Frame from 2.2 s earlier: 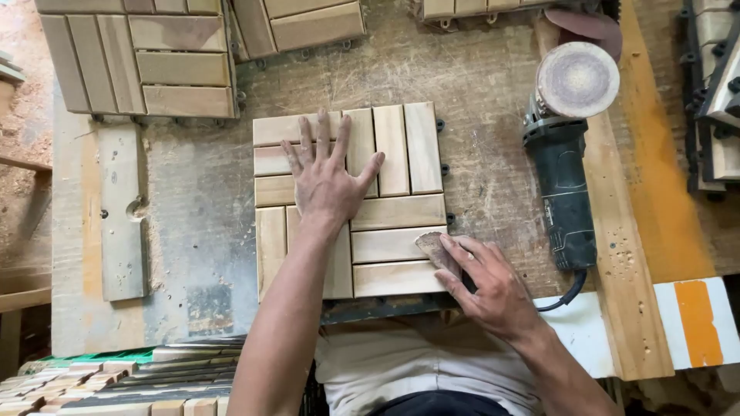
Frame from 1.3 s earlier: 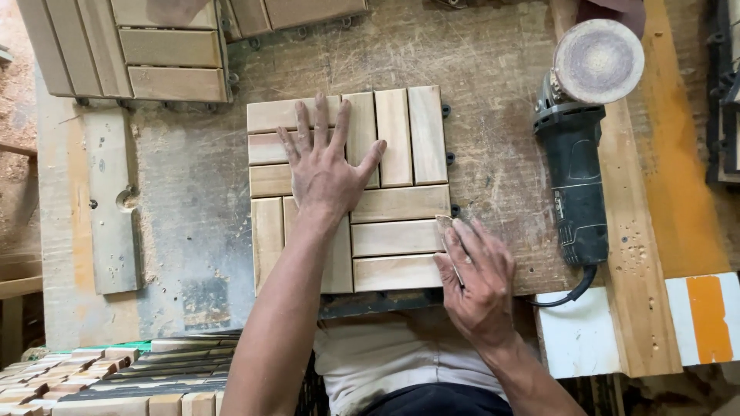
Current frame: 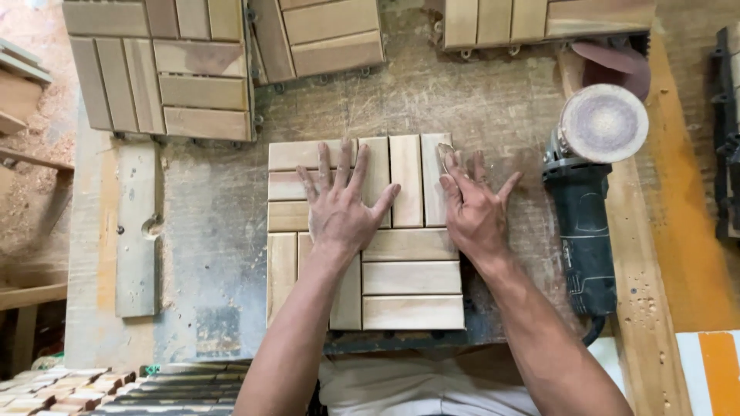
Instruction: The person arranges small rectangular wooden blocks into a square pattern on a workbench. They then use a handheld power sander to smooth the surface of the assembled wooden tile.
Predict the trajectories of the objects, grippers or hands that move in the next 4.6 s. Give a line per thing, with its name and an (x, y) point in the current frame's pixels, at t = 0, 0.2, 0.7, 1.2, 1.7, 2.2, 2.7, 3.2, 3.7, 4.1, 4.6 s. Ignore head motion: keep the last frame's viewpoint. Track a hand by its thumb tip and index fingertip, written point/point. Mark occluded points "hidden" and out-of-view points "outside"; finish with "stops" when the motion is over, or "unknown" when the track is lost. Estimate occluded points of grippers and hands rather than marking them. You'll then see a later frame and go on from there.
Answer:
square wooden slat tile: (362, 230) (360, 230) (360, 230) (360, 231) (361, 230) (359, 231) (360, 231) (359, 235) (360, 239) (362, 242) (383, 233)
folded piece of sandpaper: (446, 158) (449, 211) (452, 311) (449, 238) (445, 128) (447, 250) (458, 346) (528, 340) (510, 323) (498, 311) (483, 297)
left hand: (399, 187)/(367, 148) (398, 187)/(367, 146) (397, 191)/(360, 143) (397, 194)/(363, 145) (401, 189)/(367, 149) (396, 191)/(361, 145) (396, 190)/(363, 147) (460, 342)/(463, 332) (418, 317)/(382, 281) (353, 284)/(293, 260) (392, 198)/(360, 146)
right hand: (440, 178)/(440, 160) (445, 236)/(445, 211) (449, 345)/(455, 312) (443, 268)/(446, 233) (437, 135)/(441, 126) (444, 286)/(449, 252) (454, 380)/(460, 350) (535, 367)/(537, 328) (438, 165)/(439, 141) (448, 177)/(450, 155) (476, 336)/(489, 301)

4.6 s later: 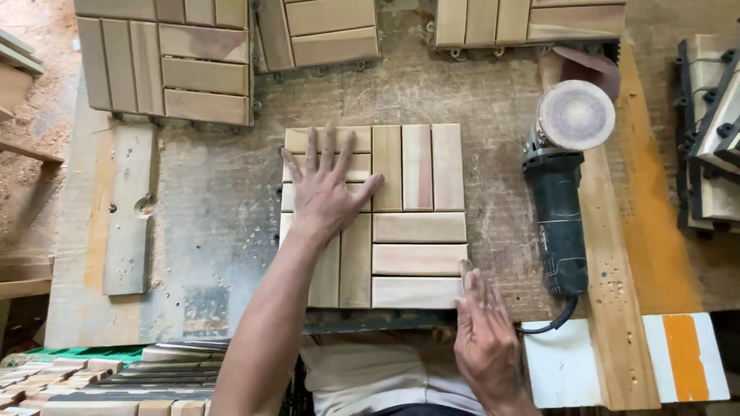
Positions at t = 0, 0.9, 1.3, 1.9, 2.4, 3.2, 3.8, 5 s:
folded piece of sandpaper: (466, 274) (460, 203) (455, 277) (430, 245) (456, 231) (453, 301) (456, 280) (477, 263)
left hand: (381, 180)/(353, 129) (407, 176)/(372, 127) (408, 177)/(373, 131) (407, 175)/(372, 134) (406, 181)/(369, 131) (399, 179)/(362, 136) (445, 330)/(429, 240) (448, 326)/(431, 236)
right hand: (458, 311)/(471, 277) (456, 231)/(456, 204) (445, 308)/(449, 282) (430, 271)/(431, 246) (452, 261)/(456, 232) (463, 338)/(462, 302) (444, 297)/(448, 268) (475, 265)/(480, 253)

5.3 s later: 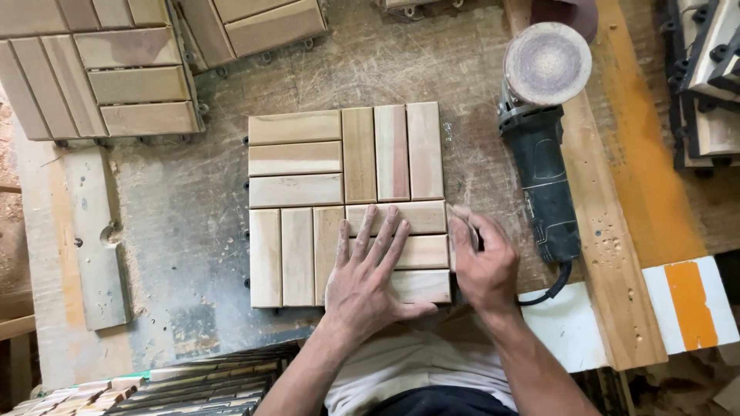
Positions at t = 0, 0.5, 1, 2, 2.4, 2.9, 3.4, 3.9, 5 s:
square wooden slat tile: (346, 205) (346, 205) (346, 205) (343, 205) (343, 206) (342, 206) (341, 208) (338, 219) (357, 201)
folded piece of sandpaper: (460, 220) (457, 226) (454, 238) (452, 279) (449, 286) (446, 295) (442, 304) (420, 109) (462, 213)
left hand: (436, 311)/(408, 223) (436, 310)/(409, 223) (434, 313)/(409, 222) (437, 314)/(404, 220) (433, 319)/(408, 223) (425, 309)/(398, 222) (427, 331)/(396, 225) (406, 319)/(316, 302) (319, 215)/(285, 186)
right hand: (453, 220)/(455, 216) (455, 228)/(452, 224) (453, 243)/(450, 235) (429, 327)/(442, 282) (398, 180)/(416, 143) (397, 263)/(411, 211) (446, 340)/(440, 305) (430, 127)/(419, 97) (459, 233)/(456, 205)

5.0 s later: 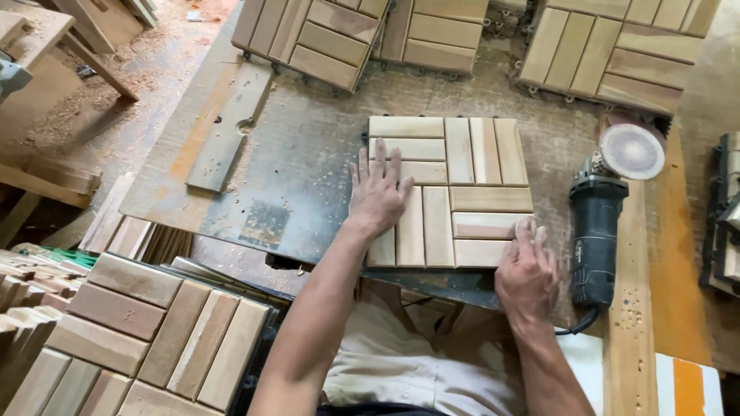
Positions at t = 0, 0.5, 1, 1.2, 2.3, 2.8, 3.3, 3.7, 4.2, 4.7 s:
folded piece of sandpaper: (526, 229) (464, 228) (469, 180) (465, 153) (462, 179) (461, 156) (460, 156) (455, 226) (491, 300) (510, 259)
left hand: (415, 182)/(397, 153) (423, 168)/(414, 144) (426, 165)/(418, 139) (428, 165)/(419, 139) (428, 164)/(420, 138) (428, 163)/(420, 138) (428, 163)/(419, 139) (429, 164)/(418, 140) (453, 230)/(437, 175) (465, 262)/(455, 215)
right hand: (517, 244)/(524, 221) (454, 231)/(473, 209) (469, 172)/(482, 165) (456, 150)/(460, 141) (454, 182)/(451, 175) (460, 147)/(463, 144) (460, 144)/(465, 145) (457, 206)/(463, 207) (497, 281)/(504, 275) (514, 238)/(521, 230)

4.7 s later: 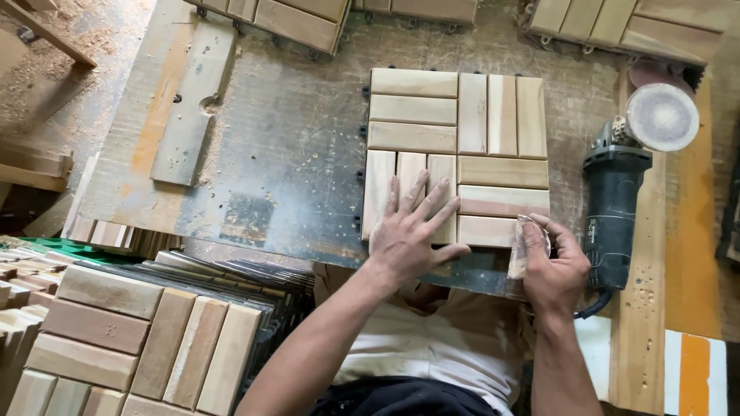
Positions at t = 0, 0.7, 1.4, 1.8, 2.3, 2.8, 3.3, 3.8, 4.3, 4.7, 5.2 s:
folded piece of sandpaper: (521, 247) (522, 243) (544, 233) (523, 236) (496, 178) (514, 99) (533, 153) (513, 168) (491, 184) (472, 197) (471, 169)
left hand: (473, 253)/(460, 201) (458, 242)/(466, 221) (478, 211)/(458, 178) (456, 136)/(432, 98) (489, 204)/(475, 159) (440, 172)/(393, 134) (438, 129)/(422, 87) (474, 179)/(460, 139) (443, 175)/(400, 126) (445, 170)/(410, 122) (428, 169)/(439, 156)
right hand: (527, 225)/(535, 215) (525, 219)/(531, 210) (557, 209)/(559, 202) (535, 216)/(539, 217) (493, 150)/(496, 143) (503, 92)/(520, 87) (521, 155)/(561, 144) (485, 192)/(496, 162) (506, 172)/(530, 150) (457, 198)/(474, 177) (459, 161)/(469, 151)

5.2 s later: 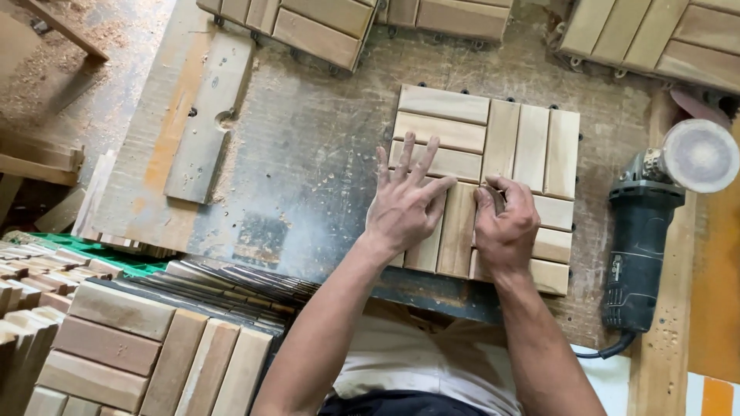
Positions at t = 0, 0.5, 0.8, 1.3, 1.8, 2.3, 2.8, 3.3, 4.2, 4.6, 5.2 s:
folded piece of sandpaper: (489, 198) (482, 217) (478, 227) (488, 184) (472, 310) (453, 217) (460, 185) (487, 217) (547, 287) (540, 255) (490, 274)
left hand: (444, 196)/(457, 184) (450, 200)/(454, 170) (451, 197)/(453, 169) (454, 199)/(457, 172) (452, 197)/(451, 173) (433, 189)/(441, 172) (428, 184)/(429, 162) (426, 184)/(430, 163) (458, 258)/(436, 198) (454, 281)/(439, 208) (455, 289)/(449, 216)
right hand: (477, 189)/(488, 179) (480, 207)/(490, 197) (479, 213)/(486, 204) (484, 177)/(491, 170) (470, 302)/(476, 279) (451, 210)/(455, 197) (450, 181)/(452, 175) (447, 191)/(448, 185) (560, 269)/(566, 245) (546, 260)/(535, 249) (495, 287)/(491, 271)

